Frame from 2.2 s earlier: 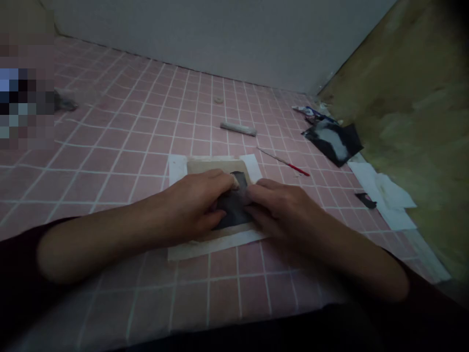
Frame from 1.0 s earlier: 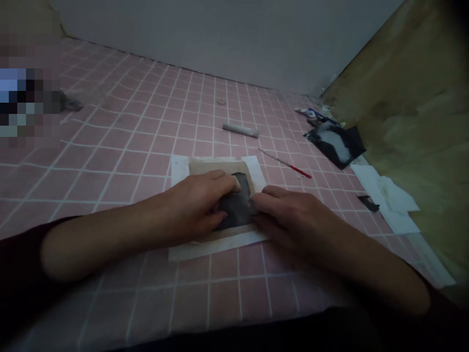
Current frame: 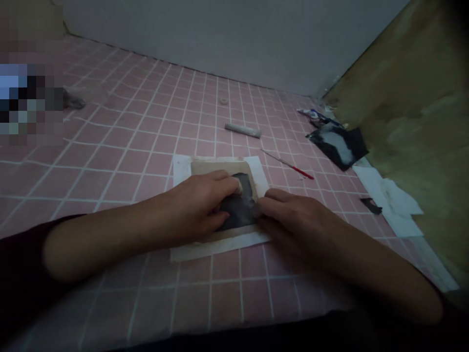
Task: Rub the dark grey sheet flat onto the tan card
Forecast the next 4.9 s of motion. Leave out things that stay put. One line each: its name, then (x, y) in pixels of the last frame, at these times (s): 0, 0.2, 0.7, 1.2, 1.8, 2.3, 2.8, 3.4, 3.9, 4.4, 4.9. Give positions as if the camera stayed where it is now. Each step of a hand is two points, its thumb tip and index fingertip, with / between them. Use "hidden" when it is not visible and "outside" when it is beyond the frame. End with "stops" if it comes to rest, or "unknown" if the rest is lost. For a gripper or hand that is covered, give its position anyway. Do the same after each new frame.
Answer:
small pale ring: hidden hidden hidden (258, 204) (255, 201) (249, 200) (247, 209) (245, 209) (247, 210) (248, 205) (250, 203)
left hand: (221, 210)/(231, 205) (221, 210)/(229, 207) (221, 211)/(231, 206) (221, 212)/(231, 208) (219, 212)/(230, 207) (222, 213)/(229, 210) (247, 215)/(234, 212) (246, 211)/(233, 212) (244, 204)/(235, 213) (237, 212)/(235, 209) (233, 217)/(233, 209)
right hand: (261, 220)/(257, 227) (250, 223)/(249, 230) (254, 211)/(256, 218) (258, 207)/(253, 196) (256, 208)/(253, 197) (253, 201)/(248, 193) (247, 210)/(245, 204) (246, 213)/(244, 210) (247, 210)/(246, 206) (249, 203)/(246, 200) (250, 204)/(243, 198)

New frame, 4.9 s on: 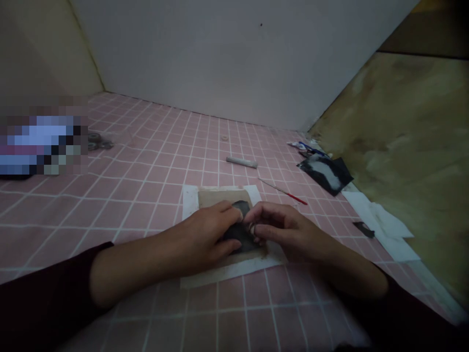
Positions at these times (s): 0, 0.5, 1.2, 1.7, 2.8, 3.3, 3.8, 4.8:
small pale ring: (254, 231) (251, 232) (255, 226) (254, 218) (256, 222) (257, 221) (258, 221) hidden
right hand: (253, 231)/(247, 226) (252, 234)/(248, 227) (253, 233)/(258, 226) (258, 214)/(253, 221) (259, 225)/(255, 214) (259, 222)/(252, 214) (259, 220)/(255, 217) (250, 236)/(250, 244)

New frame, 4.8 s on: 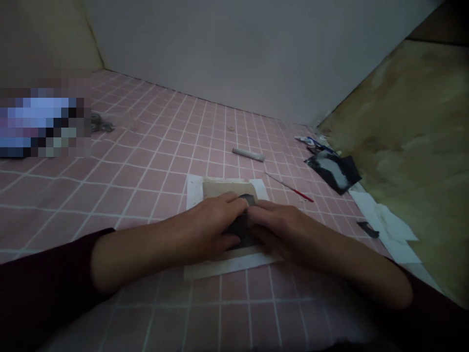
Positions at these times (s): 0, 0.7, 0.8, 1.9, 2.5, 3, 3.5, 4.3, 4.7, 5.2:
left hand: (236, 239)/(240, 227) (232, 238)/(241, 225) (230, 240)/(240, 225) (230, 237)/(233, 225) (231, 239)/(234, 225) (230, 237)/(231, 221) (231, 238)/(233, 221) (218, 232)/(225, 219) (218, 229)/(227, 218) (217, 231)/(223, 221)
right hand: (256, 231)/(256, 239) (262, 242)/(261, 248) (262, 240)/(260, 245) (255, 226)/(257, 233) (256, 227)/(260, 233) (250, 220)/(251, 228) (250, 223)/(244, 228) (250, 241)/(249, 250) (243, 246)/(239, 258) (247, 243)/(246, 244)

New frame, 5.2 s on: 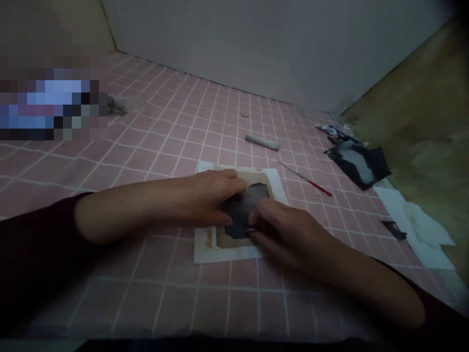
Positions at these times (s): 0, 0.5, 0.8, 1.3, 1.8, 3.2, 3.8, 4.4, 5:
right hand: (257, 231)/(256, 233) (252, 237)/(236, 238) (256, 231)/(253, 237) (251, 233)/(250, 243) (251, 239)/(247, 249) (250, 233)/(248, 245) (256, 228)/(255, 237) (264, 232)/(264, 242) (255, 229)/(254, 239)

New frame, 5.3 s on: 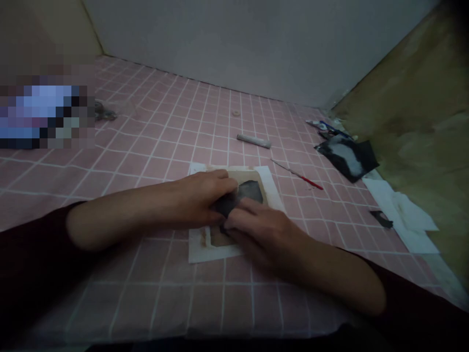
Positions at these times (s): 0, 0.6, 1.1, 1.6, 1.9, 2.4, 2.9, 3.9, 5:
right hand: (247, 225)/(244, 234) (256, 219)/(256, 228) (243, 227)/(243, 237) (252, 222)/(254, 232) (248, 225)/(248, 234) (257, 220)/(256, 226) (248, 224)/(249, 229) (257, 221)/(259, 228) (264, 226)/(260, 231)

